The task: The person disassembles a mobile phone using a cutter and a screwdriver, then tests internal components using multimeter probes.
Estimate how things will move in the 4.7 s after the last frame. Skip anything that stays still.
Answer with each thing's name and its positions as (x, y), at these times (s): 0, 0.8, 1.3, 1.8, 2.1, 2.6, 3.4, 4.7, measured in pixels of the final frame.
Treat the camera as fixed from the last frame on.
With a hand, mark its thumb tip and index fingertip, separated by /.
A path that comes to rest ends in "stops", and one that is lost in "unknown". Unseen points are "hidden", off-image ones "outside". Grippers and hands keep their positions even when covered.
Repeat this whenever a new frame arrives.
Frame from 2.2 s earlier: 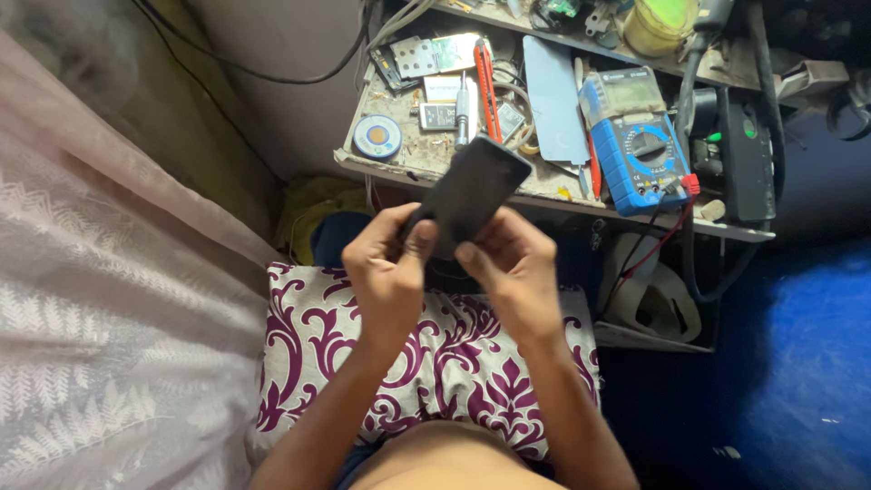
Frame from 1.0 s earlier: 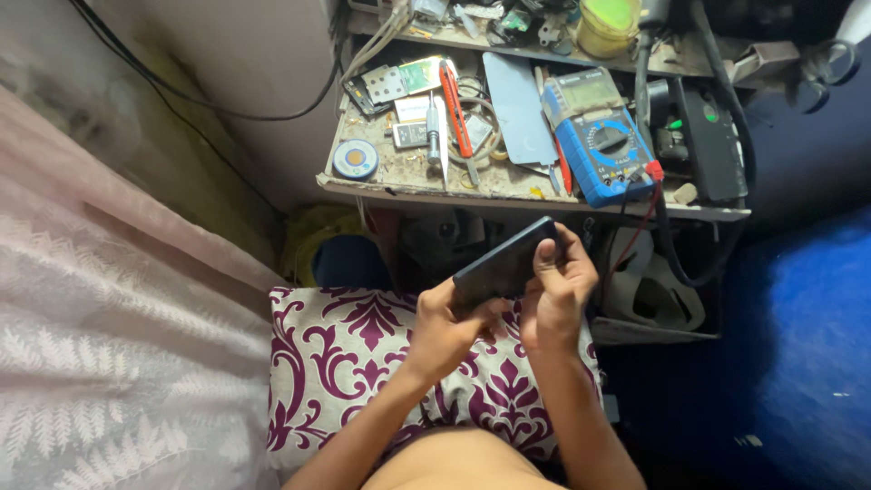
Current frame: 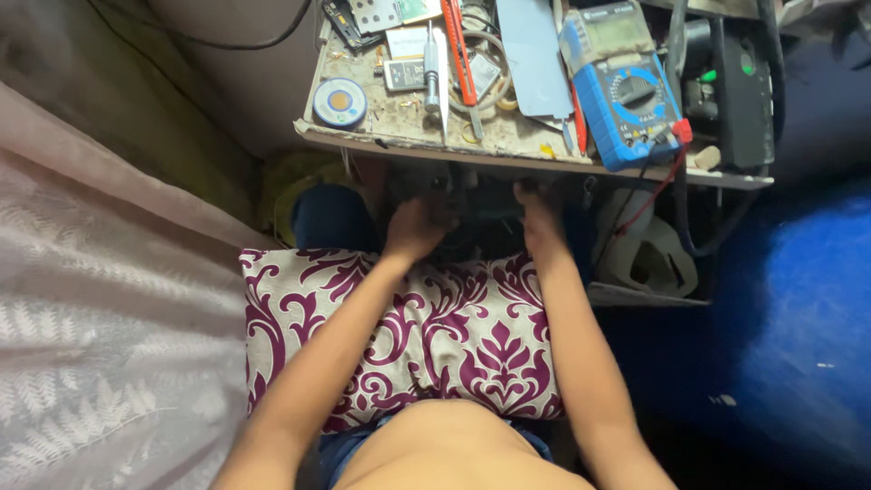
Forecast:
white smartphone: hidden hidden hidden hidden hidden hidden (468, 168) (408, 243)
left hand: (457, 220)/(449, 200) (436, 154)/(419, 151) (433, 141)/(415, 131) (432, 147)/(413, 134) (439, 147)/(412, 136) (435, 146)/(420, 137) (451, 159)/(430, 149) (336, 195)/(426, 191)
right hand: (513, 175)/(519, 165) (427, 84)/(445, 64) (448, 136)/(464, 121) (426, 115)/(443, 100) (422, 111)/(440, 96) (435, 103)/(456, 89) (489, 145)/(494, 139) (452, 79)/(457, 45)

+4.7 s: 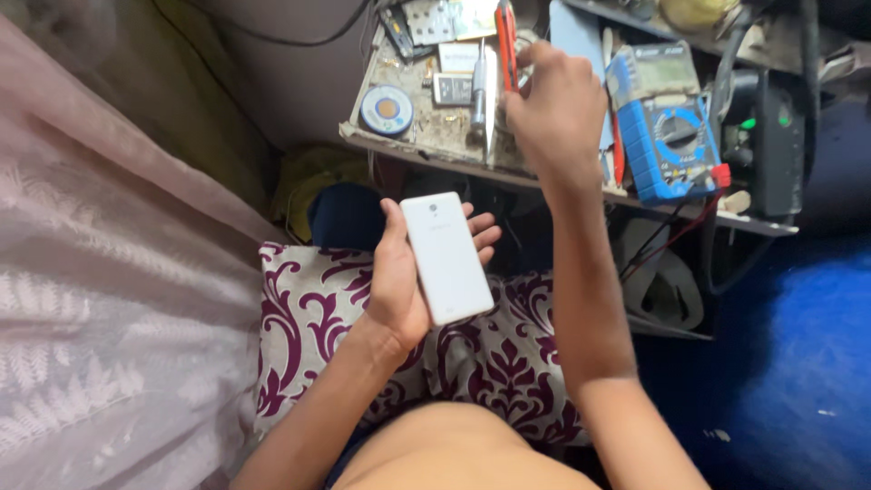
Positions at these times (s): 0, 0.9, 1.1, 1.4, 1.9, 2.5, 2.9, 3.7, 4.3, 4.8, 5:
white smartphone: (446, 257) (458, 270) (460, 275) (460, 274) (464, 269) (459, 266) (469, 269) (475, 266) (434, 269) (438, 258) (439, 257)
white phone back cover: (446, 257) (458, 270) (460, 275) (460, 274) (464, 269) (459, 266) (469, 269) (474, 266) (432, 270) (436, 259) (437, 258)
orange utility cutter: (508, 52) (639, 228) (639, 239) (638, 237) (639, 216) (624, 218) (593, 214) (580, 221) (546, 249) (562, 253) (553, 236)
left hand: (380, 201)/(469, 205) (458, 250)/(495, 228) (462, 257)/(496, 232) (464, 261)/(499, 229) (496, 260)/(505, 234) (494, 253)/(497, 231) (494, 259)/(507, 234) (508, 261)/(484, 210) (425, 226)/(413, 218) (425, 214)/(411, 202) (429, 216)/(413, 201)
right hand: (509, 95)/(518, 61) (567, 218)/(598, 206) (566, 224)/(601, 205) (564, 223)/(598, 205) (573, 209)/(603, 194) (556, 213)/(587, 198) (544, 220)/(563, 202) (534, 228)/(551, 211) (499, 243)/(511, 231) (491, 244)/(508, 237) (496, 241)/(509, 228)

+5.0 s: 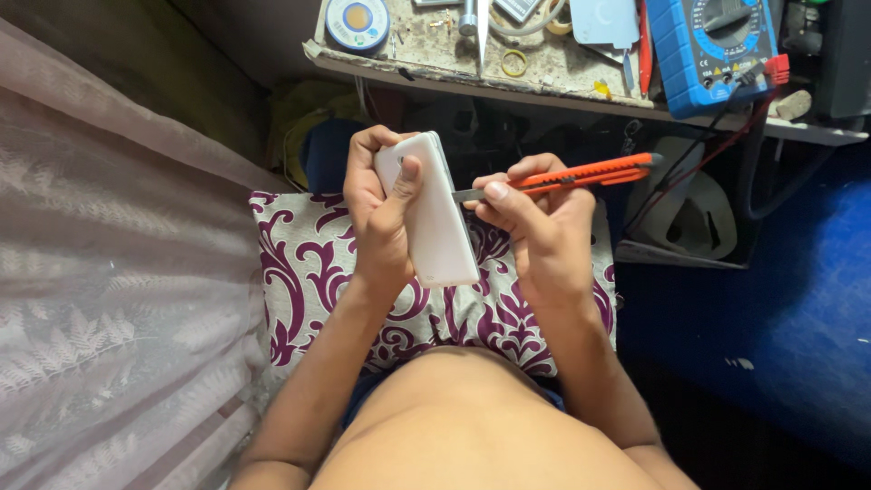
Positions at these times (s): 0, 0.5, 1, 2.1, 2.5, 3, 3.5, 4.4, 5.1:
white smartphone: (431, 210) (433, 198) (425, 184) (433, 183) (436, 181) (435, 180) (451, 174) (463, 185) (476, 184)
white phone back cover: (429, 211) (428, 200) (420, 186) (413, 194) (409, 195) (398, 200) (394, 192) (400, 194) (342, 139)
orange utility cutter: (563, 178) (607, 201) (593, 226) (550, 205) (563, 213) (558, 203) (569, 205) (579, 209) (592, 216)
left hand: (416, 162)/(398, 146) (402, 140)/(392, 131) (389, 128)/(379, 118) (414, 150)/(382, 133) (405, 149)/(378, 132) (381, 160)/(380, 128) (362, 142)/(405, 96) (381, 171)/(407, 150) (340, 153)/(336, 121)
right hand: (497, 188)/(512, 171) (532, 198)/(553, 183) (508, 233)/(533, 216) (499, 230)/(505, 211) (494, 232)/(499, 217) (486, 228)/(496, 204) (501, 216)/(512, 203) (516, 222)/(527, 209) (530, 225)/(541, 214)

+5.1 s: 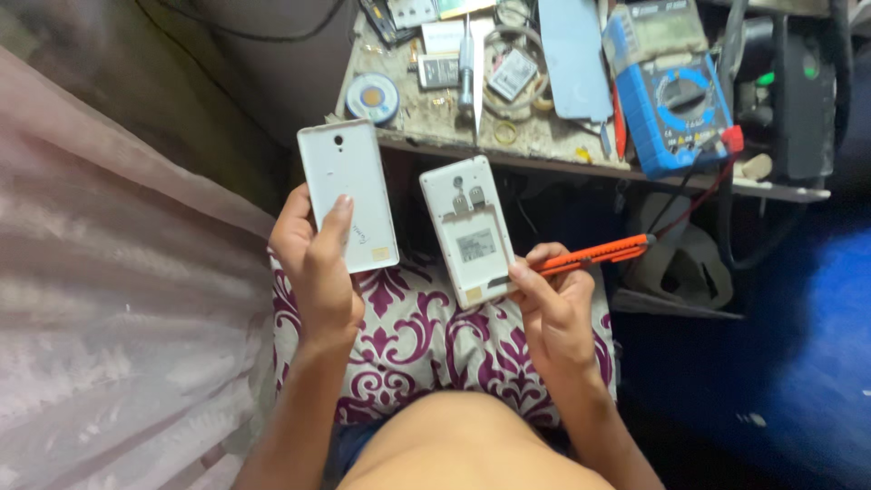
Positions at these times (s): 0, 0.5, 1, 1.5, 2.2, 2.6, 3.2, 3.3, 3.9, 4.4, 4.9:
white smartphone: (470, 231) (499, 233) (507, 234) (508, 235) (509, 235) (496, 232) (444, 224) (426, 217) (415, 213) (409, 218) (413, 221)
white phone back cover: (348, 195) (380, 72) (399, 73) (390, 74) (391, 77) stops
orange utility cutter: (577, 260) (602, 267) (604, 271) (608, 271) (609, 270) (598, 262) (590, 245) (603, 235) (564, 226) (570, 225) (581, 137)
left hand: (347, 207)/(344, 179) (398, 99)/(363, 53) (443, 116)/(375, 50) (443, 136)/(411, 115) (366, 112)/(354, 43) (368, 109)/(347, 61) (438, 212)/(461, 206) (420, 203)/(441, 194) (409, 199)/(429, 191) (343, 191)/(422, 174) (343, 191)/(426, 180)
right hand: (520, 269)/(530, 258) (545, 266)/(552, 259) (551, 269)/(558, 262) (553, 271)/(562, 262) (555, 270)/(563, 263) (545, 266)/(553, 257) (551, 244)/(520, 254) (589, 241)/(538, 260) (547, 237)/(539, 214) (596, 221)/(545, 256) (566, 137)/(560, 119)

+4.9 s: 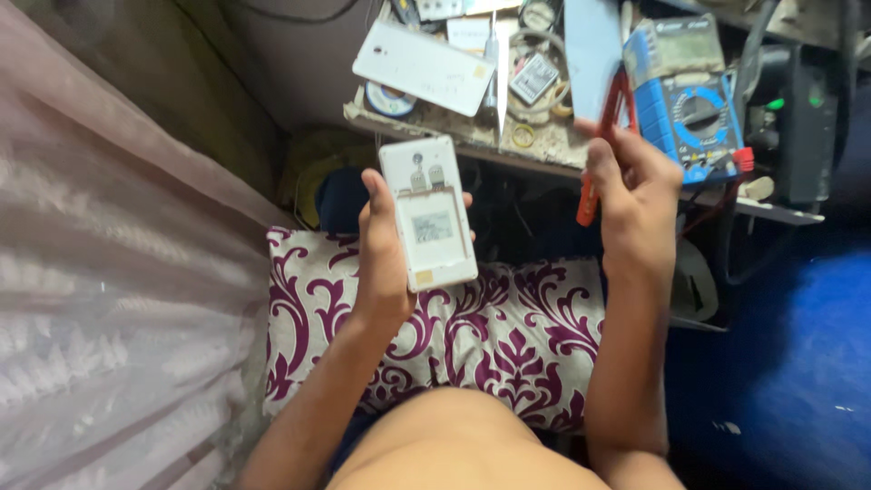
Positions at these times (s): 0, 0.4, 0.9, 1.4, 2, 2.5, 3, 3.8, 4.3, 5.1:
white smartphone: (429, 212) (427, 220) (424, 219) (440, 210) (439, 207) (452, 220) (435, 225) (500, 248) (504, 242) (504, 232)
orange utility cutter: (604, 140) (542, 35) (550, 62) stops
long metal pry tool: hidden hidden hidden hidden hidden (624, 85) (663, 79) (756, 187) (718, 233) (713, 241)
light blue flat sheet: (591, 57) (591, 57) (591, 57) (591, 57) (591, 57) (616, 25) (618, 33) (606, 87) stops
left hand: (363, 176)/(443, 173) (364, 182)/(439, 177) (368, 180)/(436, 178) (393, 171)/(449, 173) (406, 163)/(449, 171) (412, 175)/(458, 180) (396, 178)/(444, 188) (447, 200)/(536, 214) (450, 205)/(538, 214) (467, 211)/(537, 217)
right hand: (587, 140)/(581, 121) (543, 51)/(558, 22) (473, 98)/(480, 71) (610, 146)/(621, 124) (605, 126)/(611, 118) (635, 133)/(646, 135) (686, 138)/(693, 104) (628, 175)/(635, 170) (590, 196)/(623, 185) (580, 193)/(617, 195)

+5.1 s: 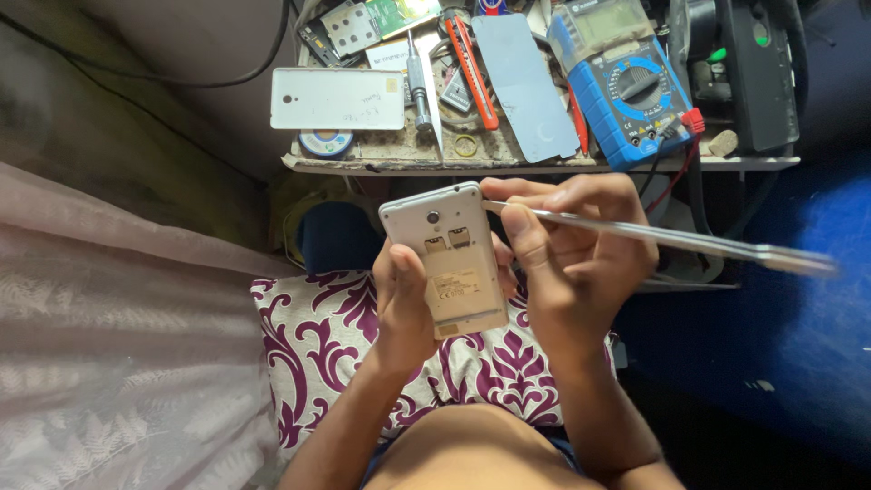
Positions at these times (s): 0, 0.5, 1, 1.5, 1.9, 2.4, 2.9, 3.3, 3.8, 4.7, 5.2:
white smartphone: (448, 260) (455, 273) (470, 283) (469, 280) (475, 280) (473, 285) (487, 265) (481, 271) (474, 270) (462, 257) (466, 252)
long metal pry tool: (660, 235) (590, 191) (680, 223) (716, 263) (715, 215) (659, 132) (688, 199) (689, 258) (700, 260) (706, 270) (701, 285)
left hand: (396, 254)/(486, 232) (419, 243)/(491, 230) (426, 273)/(495, 238) (443, 285)/(485, 244) (464, 281)/(491, 247) (472, 281)/(488, 256) (453, 283)/(502, 245) (514, 324)/(498, 230) (527, 340)/(497, 225) (541, 286)/(458, 207) (503, 264)/(464, 211)
right hand: (516, 206)/(553, 202) (521, 209)/(545, 195) (584, 228)/(569, 208) (559, 221)/(576, 217) (544, 205)/(563, 222) (530, 220)/(543, 206) (551, 218)/(578, 209) (566, 252)/(589, 241) (587, 257)/(605, 252) (580, 242)/(600, 246) (557, 242)/(570, 253)

